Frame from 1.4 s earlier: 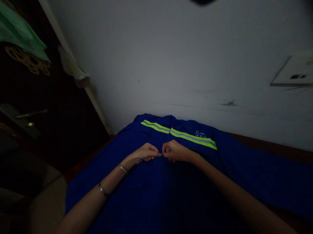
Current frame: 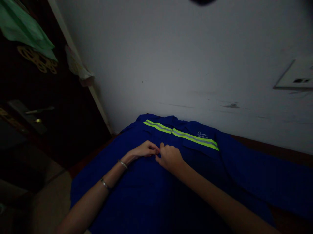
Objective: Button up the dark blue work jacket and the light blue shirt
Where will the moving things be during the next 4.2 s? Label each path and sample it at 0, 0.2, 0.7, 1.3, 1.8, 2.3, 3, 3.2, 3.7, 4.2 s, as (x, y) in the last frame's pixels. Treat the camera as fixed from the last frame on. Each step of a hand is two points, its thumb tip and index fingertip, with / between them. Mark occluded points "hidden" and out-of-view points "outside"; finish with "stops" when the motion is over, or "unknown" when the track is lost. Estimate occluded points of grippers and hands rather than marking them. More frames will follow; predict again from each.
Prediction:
dark blue work jacket with reflective stripes: (159, 170) (159, 171) (160, 173) (161, 175) (162, 173) (165, 165) (179, 170) (190, 172) (202, 175) (206, 189)
left hand: (157, 154)/(160, 155) (157, 150)/(160, 151) (160, 157)/(162, 155) (163, 157)/(164, 157) (153, 143)/(154, 141) (146, 123)/(144, 124) (150, 122)/(149, 123) (156, 112)/(154, 114) (174, 119)/(173, 116) (204, 118)/(206, 120)
right hand: (156, 156)/(161, 150) (161, 155)/(163, 151) (167, 159)/(165, 155) (167, 160)/(165, 155) (177, 151)/(177, 147) (223, 145)/(224, 141) (297, 137)/(287, 132) outside (284, 136)/(281, 130) (198, 179)/(208, 172)

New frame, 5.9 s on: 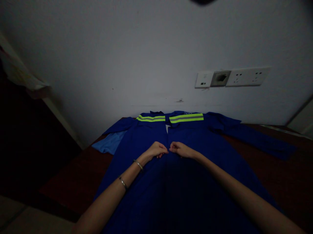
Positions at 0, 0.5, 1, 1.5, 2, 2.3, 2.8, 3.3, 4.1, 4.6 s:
right hand: (169, 150)/(171, 151) (170, 150)/(171, 151) (169, 149)/(170, 149) (169, 148)/(170, 148) (170, 150)/(169, 150) (165, 157)/(169, 151) (173, 154)/(170, 151) (174, 154)/(170, 151) (171, 152)/(170, 152) (169, 149)/(169, 149)

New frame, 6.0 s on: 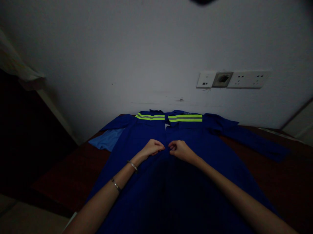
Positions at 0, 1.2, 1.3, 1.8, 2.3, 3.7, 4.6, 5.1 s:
dark blue work jacket with reflective stripes: (167, 159) (167, 159) (167, 158) (167, 158) (167, 159) (168, 163) (168, 165) (167, 168)
left hand: (164, 148)/(165, 150) (166, 151)/(168, 150) (166, 151)/(168, 151) (165, 151)/(168, 150) (166, 151)/(168, 151) (171, 155)/(164, 164) (168, 180)/(164, 178) (169, 184)/(162, 185)
right hand: (172, 152)/(168, 148) (172, 151)/(169, 148) (172, 151)/(169, 148) (171, 151)/(168, 148) (173, 150)/(173, 152) (175, 144)/(176, 146) (170, 177)/(167, 175) (167, 179)/(165, 169)

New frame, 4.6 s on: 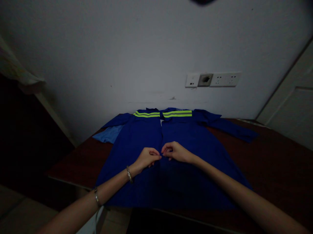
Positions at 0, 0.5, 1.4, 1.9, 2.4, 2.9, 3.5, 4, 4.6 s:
left hand: (163, 157)/(160, 157) (163, 160)/(158, 163) (162, 162)/(157, 165) (159, 158)/(156, 161) (157, 154)/(161, 158) (159, 160)/(159, 159) (162, 162)/(163, 158) (162, 160)/(163, 159) (162, 159)/(164, 159)
right hand: (164, 155)/(162, 154) (162, 157)/(160, 151) (163, 159)/(162, 155) (164, 158)/(162, 159) (162, 164)/(162, 159) (166, 158)/(166, 155) (168, 158)/(165, 157) stops

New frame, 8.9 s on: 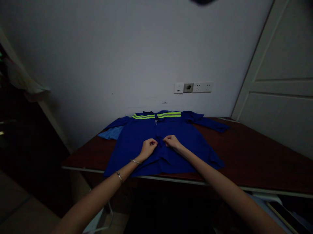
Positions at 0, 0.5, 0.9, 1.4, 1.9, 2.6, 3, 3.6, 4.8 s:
left hand: (156, 144)/(157, 144) (162, 149)/(160, 153) (160, 152)/(160, 155) (159, 149)/(158, 152) (160, 154)/(156, 155) (158, 156)/(154, 158) (157, 150)/(156, 153) (157, 152)/(155, 154) (142, 119)/(141, 117)
right hand: (164, 140)/(164, 142) (163, 138)/(164, 139) (163, 153)/(162, 153) (159, 154)/(160, 153) (159, 152)/(160, 152) (160, 152)/(160, 153) (159, 155)/(157, 152) (160, 151)/(157, 150) (178, 143)/(173, 141)

